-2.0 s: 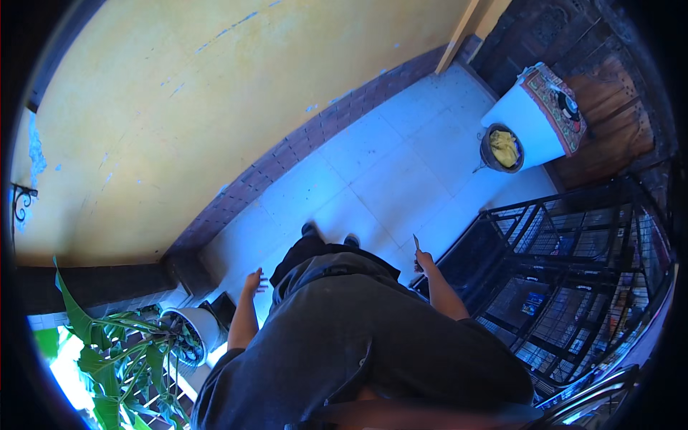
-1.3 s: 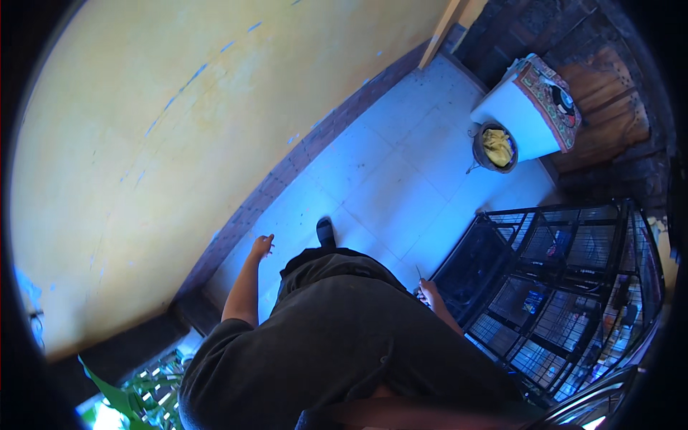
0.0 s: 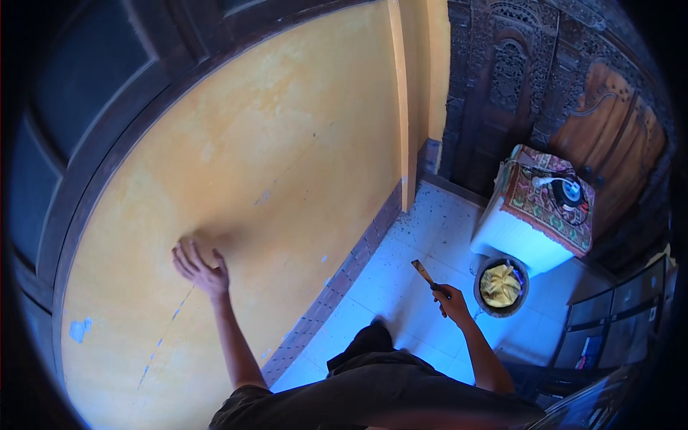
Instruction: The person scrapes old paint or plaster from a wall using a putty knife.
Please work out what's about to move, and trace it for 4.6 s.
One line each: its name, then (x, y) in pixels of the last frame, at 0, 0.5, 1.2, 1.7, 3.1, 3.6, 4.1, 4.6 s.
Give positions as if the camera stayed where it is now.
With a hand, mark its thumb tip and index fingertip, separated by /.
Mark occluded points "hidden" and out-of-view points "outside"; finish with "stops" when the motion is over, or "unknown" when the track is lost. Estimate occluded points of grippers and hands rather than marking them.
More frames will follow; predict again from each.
putty knife with blue and black handle: (431, 283) (425, 181) (428, 66) (432, 51) (412, 49) (405, 51) (396, 41) (387, 30)
left hand: (212, 248)/(190, 239) (203, 261)/(177, 258) (334, 96)/(321, 82) (346, 76)/(336, 63) (351, 74)/(340, 62) (355, 78)/(341, 66) (368, 90)/(358, 77) (348, 112)/(337, 103)
right hand: (433, 295)/(433, 290) (430, 189)/(428, 183) (435, 74)/(432, 68) (438, 58)/(436, 53) (423, 56)/(419, 49) (413, 55)/(409, 54) (405, 42)/(400, 50) (395, 31)/(390, 42)

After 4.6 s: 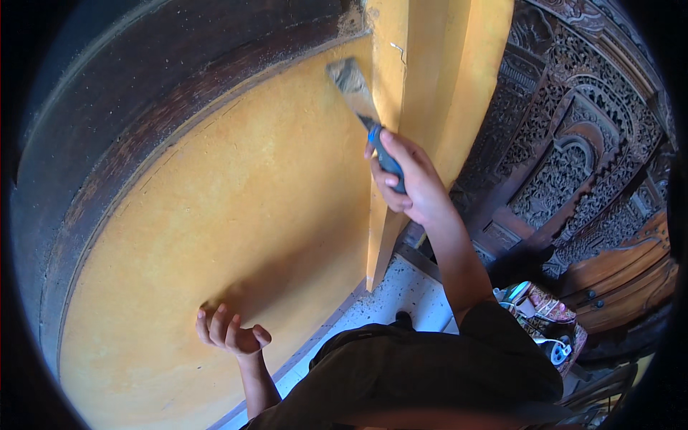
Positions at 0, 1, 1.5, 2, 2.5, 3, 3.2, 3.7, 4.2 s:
putty knife with blue and black handle: (368, 120) (362, 136) (388, 128) (383, 122) (381, 133) (372, 121) (370, 125) (370, 137) (375, 101)
left hand: (255, 326)/(233, 317) (246, 307)/(222, 307) (244, 303)/(212, 311) (247, 299)/(212, 301) (242, 304)/(220, 303) (180, 355)/(157, 364) (167, 372)/(146, 381) stops
right hand: (388, 129)/(368, 157) (379, 140)/(371, 168) (404, 157)/(401, 126) (395, 149)/(393, 119) (393, 162)/(394, 132) (381, 155)/(384, 128) (378, 155)/(380, 130) (376, 162)/(380, 139) (379, 137)/(386, 114)

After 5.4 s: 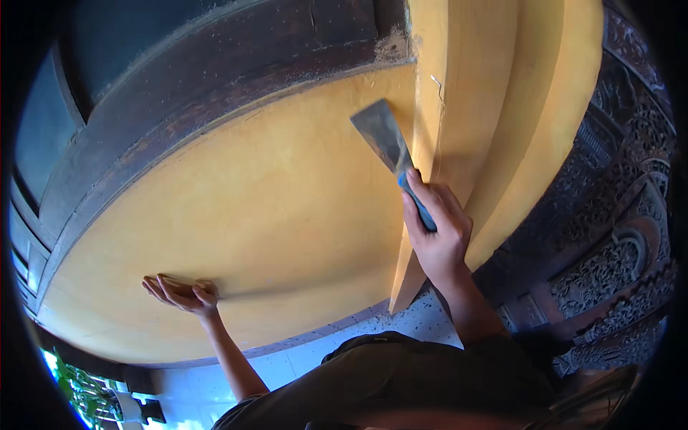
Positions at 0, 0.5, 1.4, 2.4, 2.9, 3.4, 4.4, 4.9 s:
putty knife with blue and black handle: (400, 167) (387, 155) (357, 201) (260, 218) (252, 215) (263, 211) (257, 214) (258, 200)
left hand: (194, 284)/(156, 275) (193, 285)/(156, 275) (195, 281)/(160, 270) (175, 311)/(141, 302) (156, 305)/(129, 293) (153, 302)/(128, 292) unknown
right hand: (409, 195)/(412, 168) (395, 187)/(396, 157) (369, 223)/(361, 202) (274, 244)/(262, 224) (260, 243)/(257, 223) (268, 238)/(269, 217) (262, 238)/(262, 219) (263, 226)/(267, 206)

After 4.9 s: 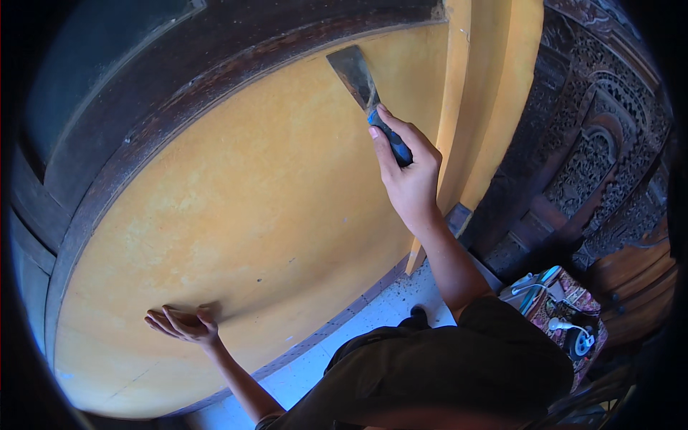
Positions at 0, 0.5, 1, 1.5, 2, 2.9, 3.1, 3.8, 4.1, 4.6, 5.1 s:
putty knife with blue and black handle: (372, 107) (405, 106) (424, 78) (431, 88) (440, 90) (444, 63) (448, 84) (400, 184) (378, 210) (337, 259) (308, 298)
left hand: (197, 310)/(162, 306) (195, 312)/(156, 309) (264, 261)/(221, 263) (290, 237)/(248, 238) (289, 236)/(251, 233) (293, 240)/(247, 238) (296, 242)/(247, 240) (274, 304)/(236, 307) (294, 287)/(258, 277) (298, 293)/(262, 282) (253, 318)/(217, 316)
right hand: (376, 131)/(383, 110) (407, 126)/(413, 106) (428, 102)/(434, 81) (436, 108)/(440, 87) (443, 108)/(448, 88) (449, 84)/(452, 62) (453, 103)/(455, 84) (412, 194)/(412, 184) (393, 216)/(392, 207) (354, 263)/(354, 254) (323, 301)/(325, 293)

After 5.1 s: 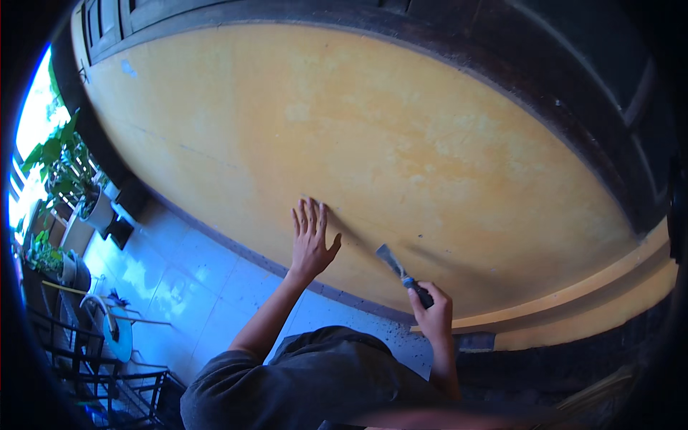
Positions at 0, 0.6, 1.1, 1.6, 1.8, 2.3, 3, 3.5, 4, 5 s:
putty knife with blue and black handle: (404, 276) (390, 284) (383, 273) (431, 265) (468, 260) (578, 171) (583, 166) (473, 304) (467, 295) (488, 313)
left hand: (338, 235)/(322, 202) (340, 239)/(328, 205) (339, 244)/(329, 209) (331, 241)/(322, 207) (328, 240)/(319, 206) (332, 237)/(319, 204) (303, 240)/(285, 211) (328, 232)/(301, 200) (333, 249)/(311, 216) (305, 325)/(298, 322)
right hand: (411, 290)/(417, 287) (398, 297)/(402, 295) (390, 288)/(389, 288) (438, 281)/(431, 280) (471, 279)/(466, 275) (584, 202)/(589, 190) (581, 195)/(586, 184) (472, 308)/(465, 313) (466, 297)/(455, 310) (488, 322)/(482, 322)

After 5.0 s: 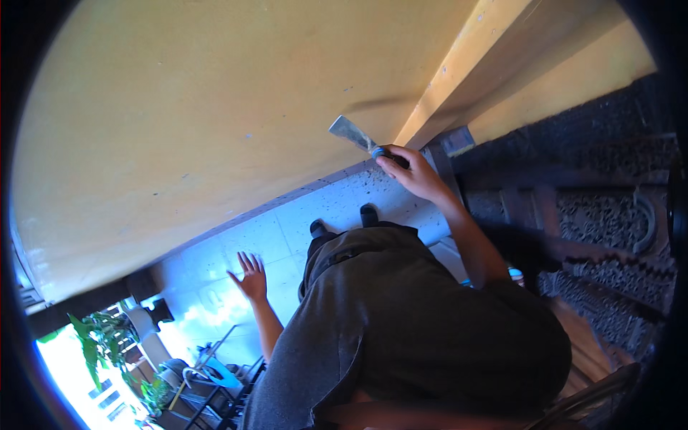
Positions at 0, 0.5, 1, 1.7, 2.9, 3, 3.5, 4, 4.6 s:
putty knife with blue and black handle: (370, 146) (386, 137) (383, 119) (316, 139) (191, 197) (174, 209) (164, 218) (164, 217) (182, 216)
left hand: (264, 262)/(263, 260) (288, 196)/(280, 189) (294, 202)/(284, 195) (268, 235)/(265, 231) (201, 251)/(200, 246) (200, 248)/(200, 242) (200, 270)/(202, 266) (205, 268)/(207, 263) (276, 306)/(282, 311)
right hand: (375, 160)/(374, 161) (392, 158)/(390, 156) (397, 132)/(400, 126) (328, 147)/(332, 138) (199, 207)/(202, 198) (184, 218)/(188, 209) (169, 227)/(173, 219) (170, 227)/(177, 221) (195, 226)/(192, 214)

